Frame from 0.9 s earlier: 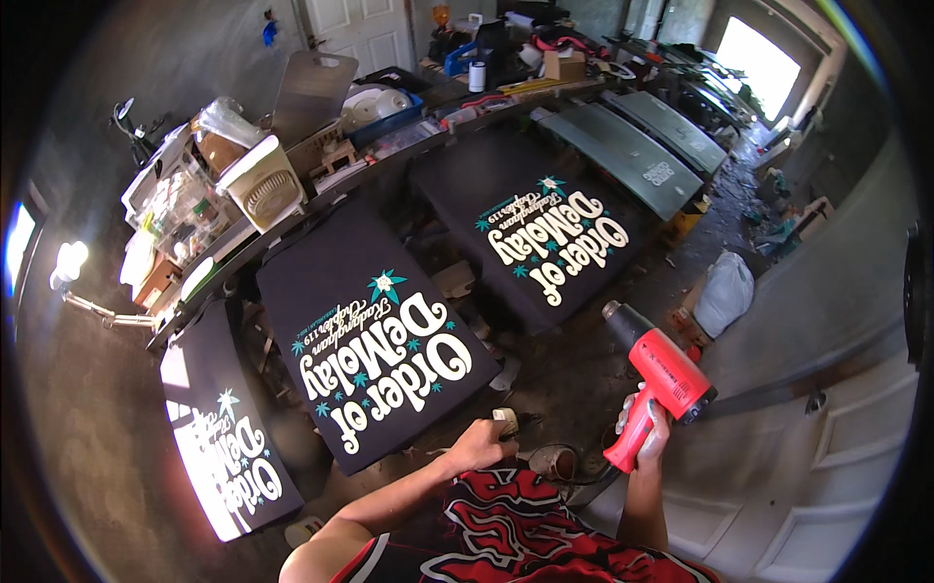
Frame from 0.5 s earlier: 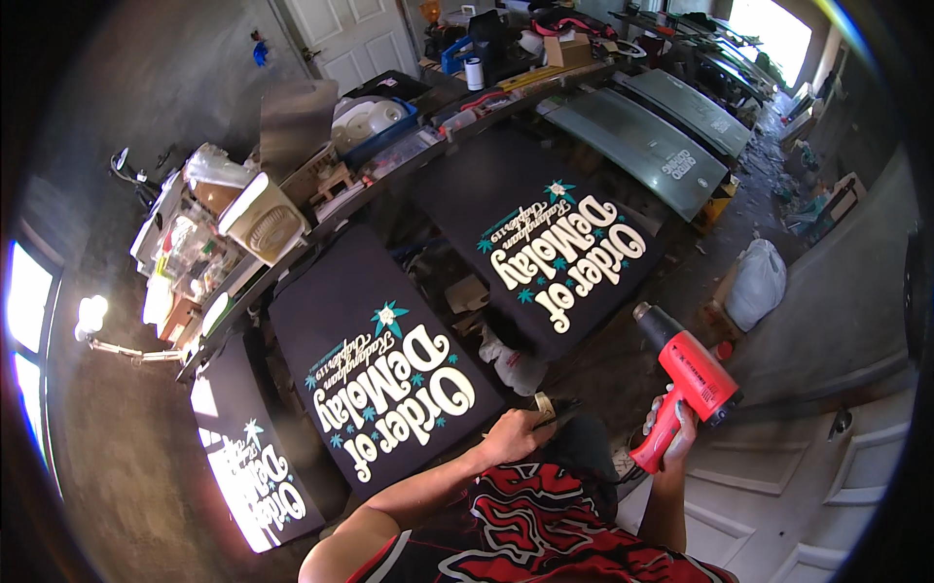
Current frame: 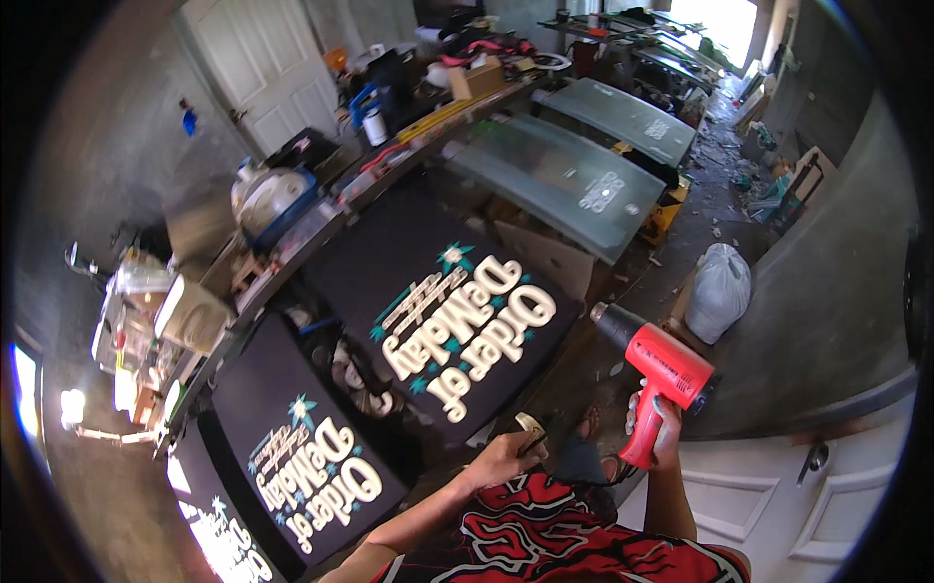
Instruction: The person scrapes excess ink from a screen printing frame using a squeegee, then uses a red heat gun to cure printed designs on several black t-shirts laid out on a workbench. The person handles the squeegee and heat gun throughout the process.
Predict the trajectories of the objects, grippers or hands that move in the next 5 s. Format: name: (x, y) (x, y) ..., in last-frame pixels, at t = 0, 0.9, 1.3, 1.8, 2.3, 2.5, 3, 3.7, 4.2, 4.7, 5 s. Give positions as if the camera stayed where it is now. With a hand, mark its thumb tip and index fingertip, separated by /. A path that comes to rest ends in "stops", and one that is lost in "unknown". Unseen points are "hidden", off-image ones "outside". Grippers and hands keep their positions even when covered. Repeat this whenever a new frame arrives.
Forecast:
red heat gun: (665, 367) (767, 256) (772, 190) (763, 164) (778, 119) (774, 115) (756, 101) (730, 91) (718, 91) (726, 71) (686, 64)
cream extension socket with cord: (530, 430) (720, 243) (727, 174) (727, 143) (743, 98) (739, 96) (729, 95) (707, 103) (729, 112) (724, 89) (671, 100)
left hand: (543, 458)/(538, 452) (717, 235)/(722, 259) (738, 185)/(738, 195) (743, 151)/(742, 161) (751, 109)/(753, 115) (746, 100)/(748, 109) (731, 95)/(735, 102) (704, 101)/(706, 101) (727, 110)/(729, 113) (729, 95)/(727, 98) (678, 107)/(674, 106)
right hand: (660, 398)/(648, 382) (756, 283)/(749, 281) (767, 217)/(761, 213) (761, 187)/(757, 184) (777, 136)/(773, 135) (774, 130)/(769, 130) (758, 116)/(753, 116) (734, 104)/(730, 106) (722, 103)/(718, 106) (724, 82)/(719, 90) (686, 84)/(673, 81)

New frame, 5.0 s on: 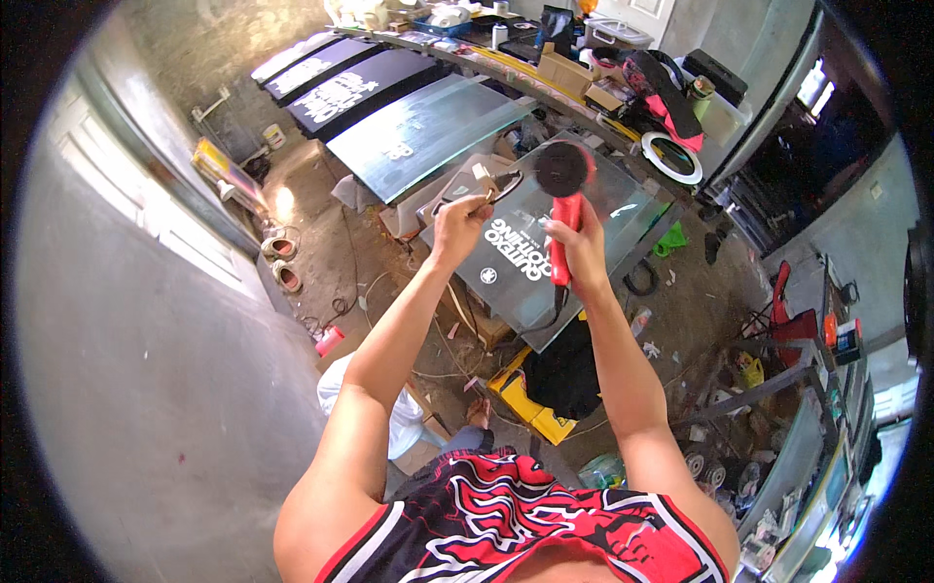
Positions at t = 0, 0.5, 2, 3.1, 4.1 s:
red heat gun: (565, 181) (561, 205) (573, 214) (573, 214) hidden
cream extension socket with cord: (486, 184) (502, 209) hidden hidden hidden
left hand: (489, 208)/(488, 202) (502, 250)/(507, 241) outside/(698, 575) outside outside
right hand: (549, 225)/(560, 206) (544, 231)/(576, 221) outside/(732, 554) outside unknown

